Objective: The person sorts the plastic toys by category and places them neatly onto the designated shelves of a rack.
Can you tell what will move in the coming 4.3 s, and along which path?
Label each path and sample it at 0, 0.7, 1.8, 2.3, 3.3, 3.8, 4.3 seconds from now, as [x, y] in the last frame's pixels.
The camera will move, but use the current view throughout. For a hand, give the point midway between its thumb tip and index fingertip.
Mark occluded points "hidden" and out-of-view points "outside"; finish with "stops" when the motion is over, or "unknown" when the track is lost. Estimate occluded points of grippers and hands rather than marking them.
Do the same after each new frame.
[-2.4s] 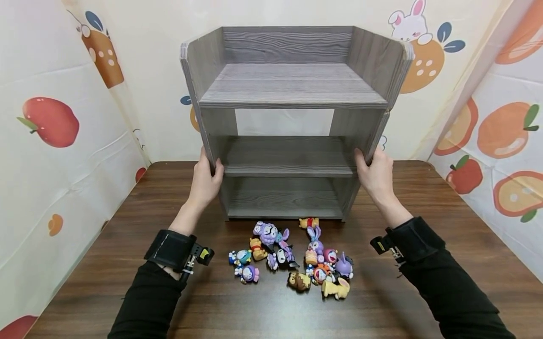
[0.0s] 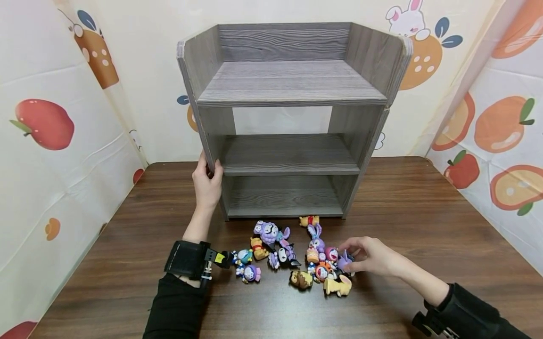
purple Kuromi figure with black bow: [345, 263] [354, 246] [355, 255] [355, 254] [349, 240] [364, 179] hidden
right hand: [341, 264] [353, 249] [359, 261] [358, 261] [351, 246] [363, 185] unknown

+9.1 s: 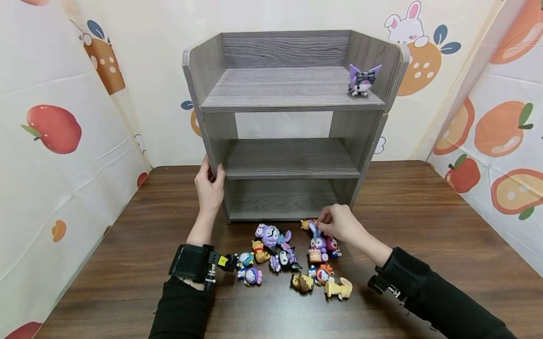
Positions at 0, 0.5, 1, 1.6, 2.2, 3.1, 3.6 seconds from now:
purple rabbit figure with cake: [317, 244] [317, 245] [321, 252] [323, 250] [322, 248] [337, 163] [328, 82]
right hand: [320, 227] [320, 232] [331, 249] [320, 252] [320, 248] [336, 160] [332, 81]

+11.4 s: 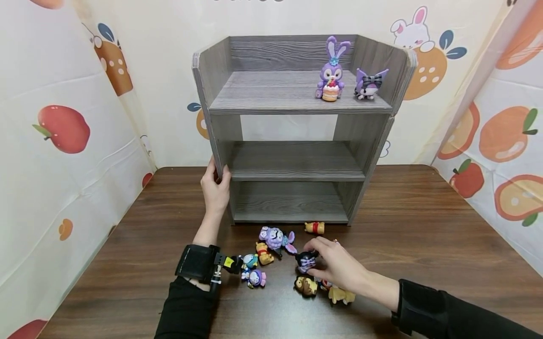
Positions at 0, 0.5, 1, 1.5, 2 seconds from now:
black Kuromi figure with purple bow: [306, 262] [307, 261] [309, 238] [315, 187] [305, 100]
right hand: [307, 263] [302, 262] [306, 238] [312, 188] [303, 104]

